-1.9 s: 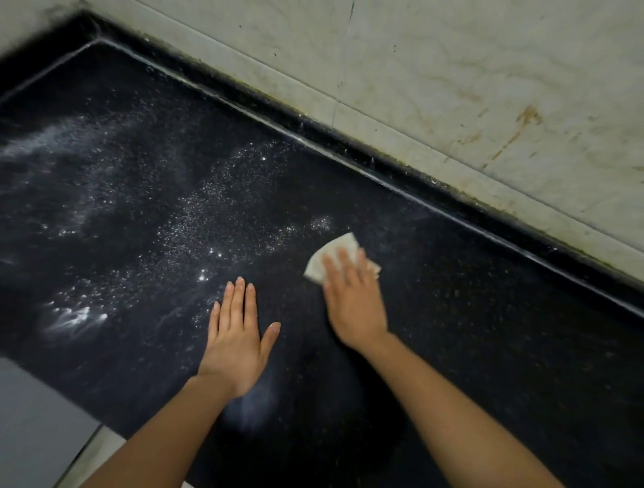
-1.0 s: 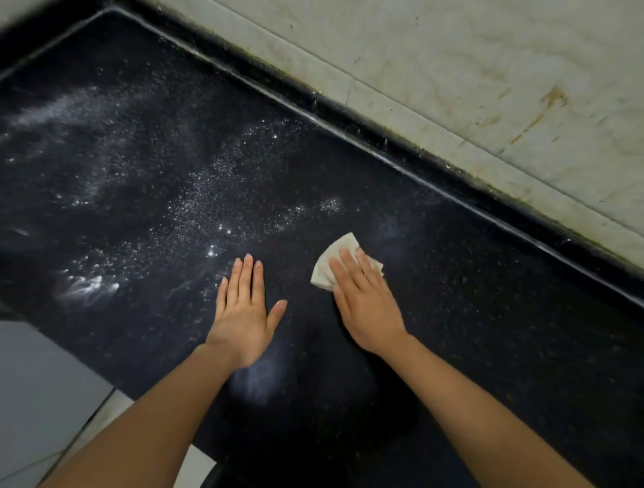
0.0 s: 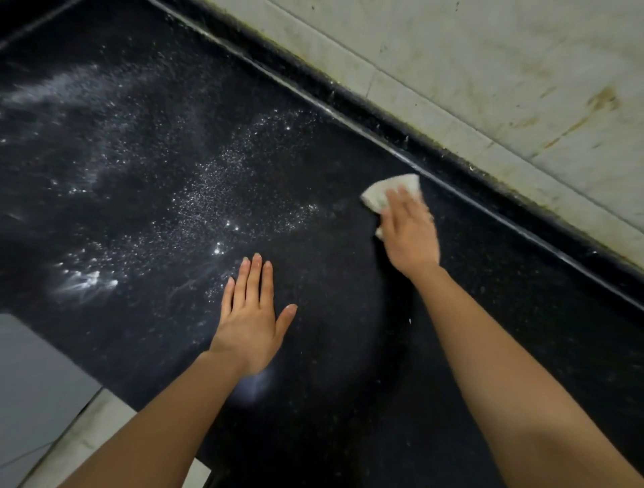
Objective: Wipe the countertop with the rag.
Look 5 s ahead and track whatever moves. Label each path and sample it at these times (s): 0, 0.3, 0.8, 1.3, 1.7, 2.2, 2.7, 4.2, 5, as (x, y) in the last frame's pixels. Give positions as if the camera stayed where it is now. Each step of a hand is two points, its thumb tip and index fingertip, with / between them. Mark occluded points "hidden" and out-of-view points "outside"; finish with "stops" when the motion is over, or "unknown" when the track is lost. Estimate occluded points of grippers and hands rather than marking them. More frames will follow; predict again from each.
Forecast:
small white rag: (394, 197) (423, 190) (402, 178) (276, 243) (326, 206) (350, 232) (321, 267) outside (339, 315)
left hand: (291, 303)/(263, 259) (287, 301)/(259, 258) (283, 307)/(259, 259) (189, 320)/(156, 280) (148, 339)/(107, 305) (148, 336)/(106, 304) (150, 335)/(107, 306) (154, 342)/(109, 309) (156, 340)/(121, 312)
right hand: (387, 209)/(394, 189) (403, 194)/(428, 185) (396, 189)/(405, 171) (283, 267)/(274, 250) (311, 224)/(320, 210) (345, 252)/(349, 239) (301, 275)/(313, 243) (350, 486)/(393, 479) (322, 311)/(347, 285)

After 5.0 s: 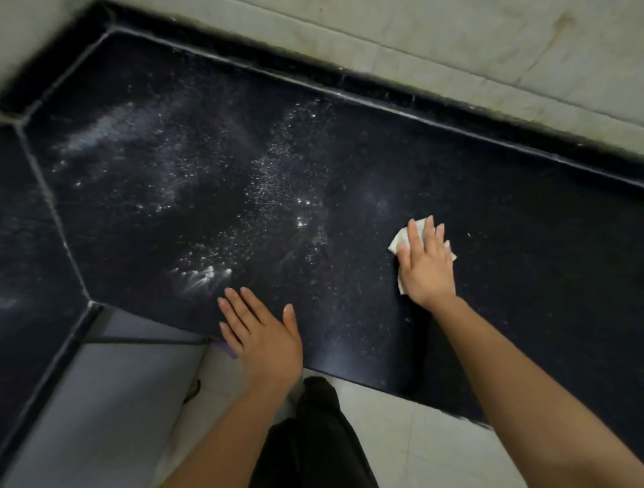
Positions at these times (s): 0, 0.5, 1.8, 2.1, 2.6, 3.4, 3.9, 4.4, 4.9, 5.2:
small white rag: (418, 244) (320, 251) (372, 298) (274, 322) (277, 317) (324, 190) (347, 176) (268, 219) (287, 163) (319, 159)
left hand: (285, 303)/(241, 295) (283, 299)/(246, 298) (172, 294)/(130, 264) (171, 295)/(130, 265) (168, 294)/(128, 264) (164, 243)/(126, 223) (162, 240)/(122, 222) (164, 237)/(123, 220) (192, 191)/(157, 168) (207, 172)/(173, 151)
right hand: (405, 244)/(414, 221) (308, 270)/(303, 242) (353, 298)/(381, 281) (262, 341)/(271, 303) (252, 328)/(278, 293) (314, 189)/(330, 168) (345, 188)/(347, 165) (269, 232)/(256, 210) (288, 172)/(285, 154) (326, 171)/(313, 150)

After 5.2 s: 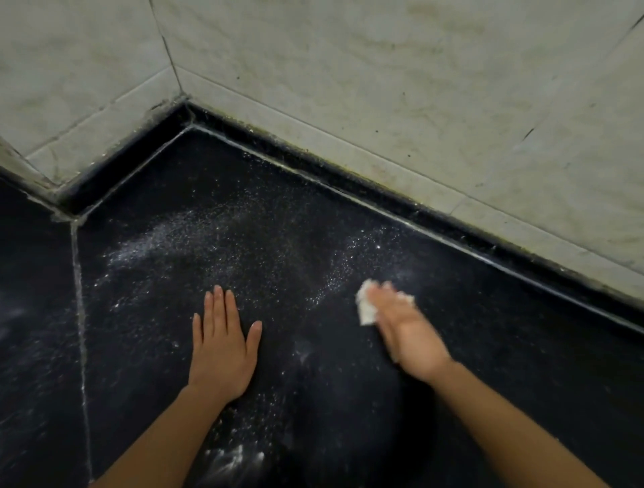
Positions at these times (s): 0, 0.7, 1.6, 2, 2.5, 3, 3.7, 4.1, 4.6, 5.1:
small white rag: (377, 302) (373, 292) (398, 233) (293, 278) (310, 266) (381, 241) (387, 294) (261, 397) (399, 423) (332, 417)
left hand: (255, 318)/(222, 288) (259, 324)/(224, 289) (253, 321)/(218, 288) (250, 315)/(216, 286) (157, 391)/(131, 368) (154, 395)/(132, 368) (151, 397)/(129, 369) (151, 397)/(129, 368) (150, 413)/(128, 372) (133, 440)/(114, 389)
right hand: (385, 318)/(372, 290) (373, 305)/(364, 279) (400, 240)/(393, 237) (302, 292)/(278, 269) (312, 288)/(299, 257) (385, 261)/(373, 230) (396, 315)/(381, 280) (272, 423)/(242, 384) (387, 454)/(400, 401) (335, 447)/(329, 391)

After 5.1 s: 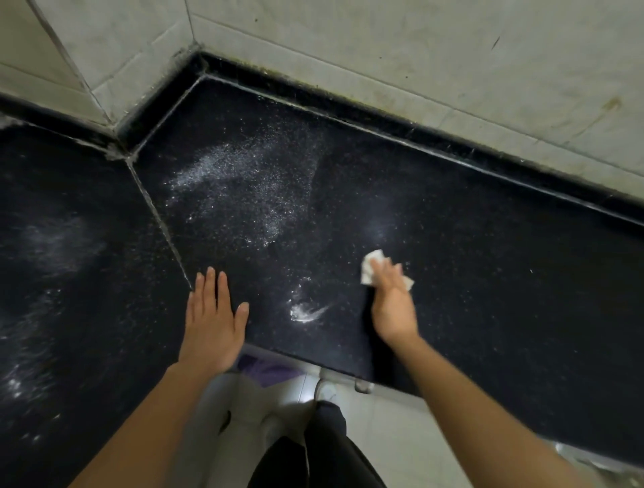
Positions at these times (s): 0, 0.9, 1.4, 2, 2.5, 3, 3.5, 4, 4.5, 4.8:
small white rag: (381, 272) (392, 294) (391, 328) (374, 364) (329, 322) (330, 211) (324, 185) (293, 193) (343, 138) (290, 186)
left hand: (242, 300)/(215, 270) (243, 301)/(219, 271) (242, 303)/(219, 271) (244, 302)/(221, 271) (242, 301)/(218, 271) (241, 297)/(216, 268) (230, 248)/(196, 230) (206, 223)/(162, 214) stops
right hand: (387, 291)/(375, 255) (385, 317)/(390, 276) (403, 359)/(387, 312) (395, 406)/(364, 351) (324, 342)/(315, 313) (321, 226)/(325, 204) (329, 196)/(315, 179) (299, 210)/(279, 191) (349, 152)/(338, 137) (299, 198)/(281, 186)

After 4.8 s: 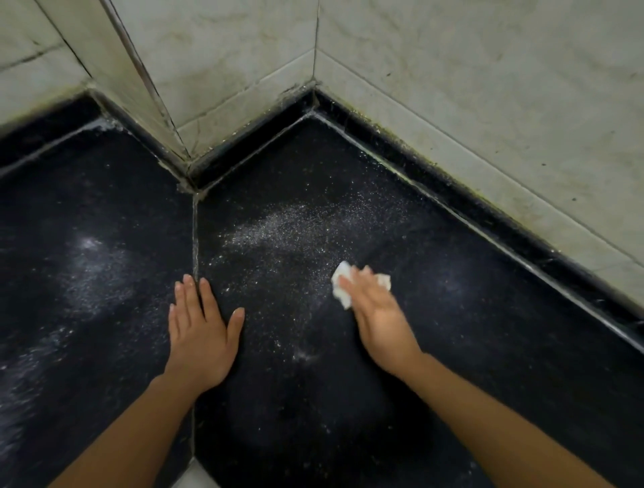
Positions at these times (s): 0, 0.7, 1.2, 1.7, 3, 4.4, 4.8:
small white rag: (354, 284) (358, 216) (418, 199) (378, 207) (340, 172) (323, 135) (294, 195)
left hand: (239, 307)/(199, 276) (239, 306)/(200, 276) (237, 304)/(195, 275) (239, 304)/(198, 274) (234, 305)/(194, 271) (203, 232)/(178, 212) (202, 233)/(177, 213)
right hand: (360, 303)/(344, 279) (365, 231)/(352, 208) (417, 204)/(411, 195) (388, 221)/(375, 209) (333, 181)/(330, 163) (318, 138)/(317, 133) (309, 203)/(286, 191)

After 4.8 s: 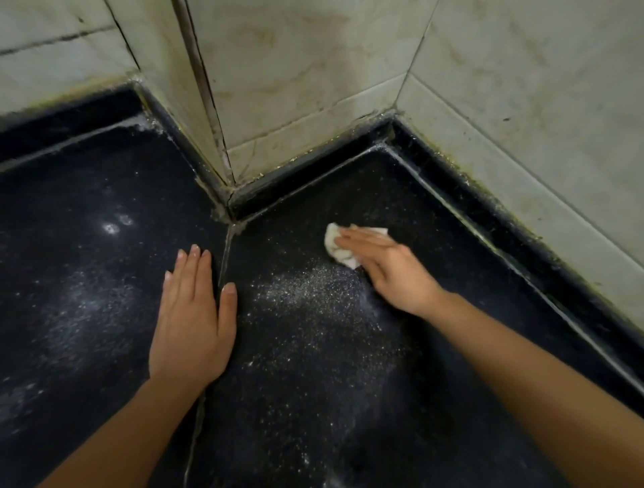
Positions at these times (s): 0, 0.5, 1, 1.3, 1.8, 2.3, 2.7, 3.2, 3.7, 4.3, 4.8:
small white rag: (349, 244) (318, 278) (400, 224) (337, 368) (386, 343) (421, 324) outside (323, 477) (345, 362) (270, 436) (258, 345)
left hand: (232, 285)/(205, 249) (228, 285)/(203, 249) (226, 284)/(202, 251) (233, 288)/(201, 252) outside/(191, 428) outside/(164, 444) outside/(168, 436) outside/(175, 432) outside/(125, 449) outside/(126, 446) outside/(123, 445)
right hand: (367, 258)/(341, 239) (326, 295)/(303, 272) (397, 235)/(391, 210) (350, 391)/(317, 364) (379, 366)/(371, 329) (419, 344)/(415, 303) outside outside/(309, 452) (341, 378)/(340, 339) (272, 466)/(256, 425) (258, 369)/(247, 331)

